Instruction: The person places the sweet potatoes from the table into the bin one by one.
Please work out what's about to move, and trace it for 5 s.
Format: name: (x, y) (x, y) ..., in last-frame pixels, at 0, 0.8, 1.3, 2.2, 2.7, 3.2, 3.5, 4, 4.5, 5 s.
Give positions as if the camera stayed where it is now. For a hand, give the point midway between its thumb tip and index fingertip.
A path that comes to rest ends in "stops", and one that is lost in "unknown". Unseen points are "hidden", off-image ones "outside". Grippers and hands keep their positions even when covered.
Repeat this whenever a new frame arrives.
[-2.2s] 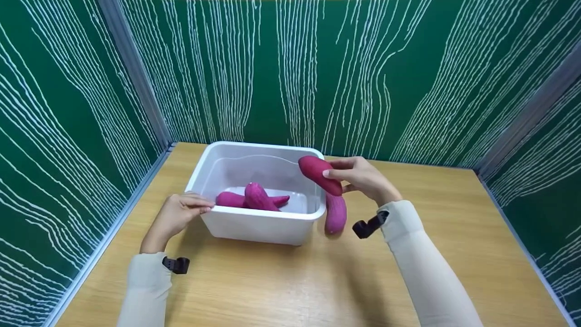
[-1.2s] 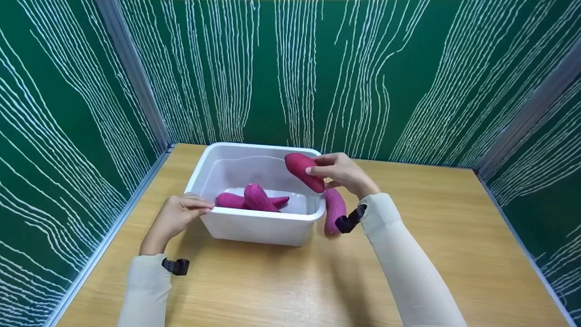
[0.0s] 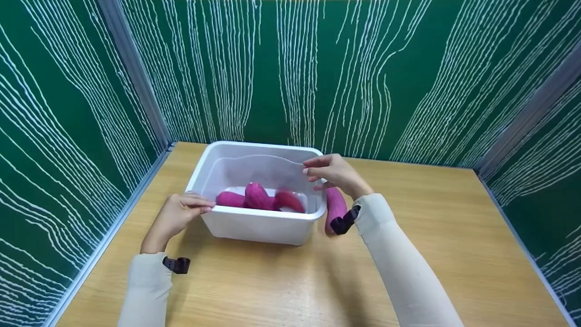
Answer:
right hand: (315, 168) (316, 170) (321, 170) (342, 172) (351, 179) (358, 188) (359, 194) (359, 199) (355, 204) (351, 206)

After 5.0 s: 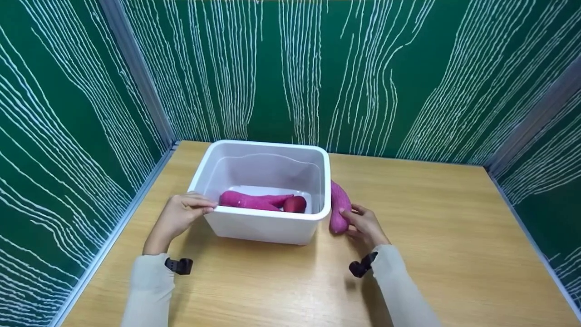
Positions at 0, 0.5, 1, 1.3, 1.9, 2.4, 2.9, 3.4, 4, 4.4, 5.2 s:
long curved pink sweet potato: (340, 203) (340, 204) (340, 204) (341, 203) (342, 202) (343, 202) (346, 203) (349, 202) (354, 200) (359, 196) (363, 183)
right hand: (356, 206) (357, 206) (357, 207) (359, 207) (360, 207) (361, 209) (364, 210) (369, 210) (373, 207) (381, 203) (387, 192)

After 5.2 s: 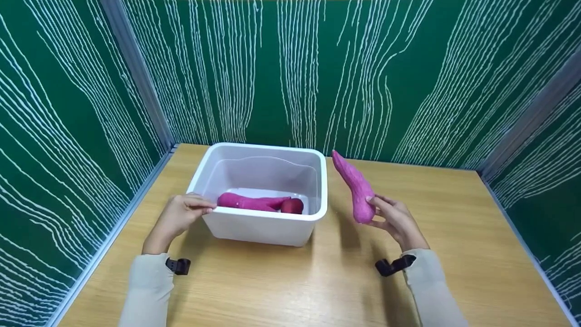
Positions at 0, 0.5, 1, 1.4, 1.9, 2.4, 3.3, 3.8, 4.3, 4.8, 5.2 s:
long curved pink sweet potato: (358, 185) (358, 177) (354, 170) (347, 166) (335, 162) (327, 162) (312, 162) (306, 163) (303, 164) (300, 164) (287, 199)
right hand: (381, 195) (380, 186) (376, 178) (369, 173) (357, 170) (348, 169) (334, 168) (329, 168) stops

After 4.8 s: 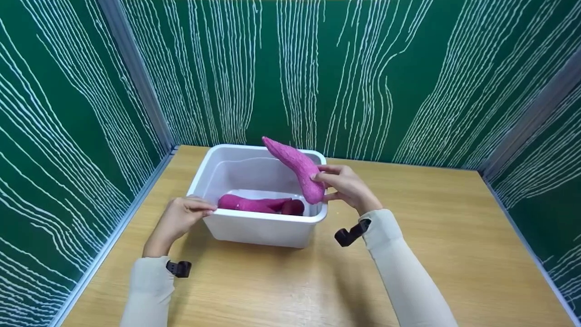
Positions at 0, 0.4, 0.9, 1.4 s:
long curved pink sweet potato: (301, 165) (289, 201) stops

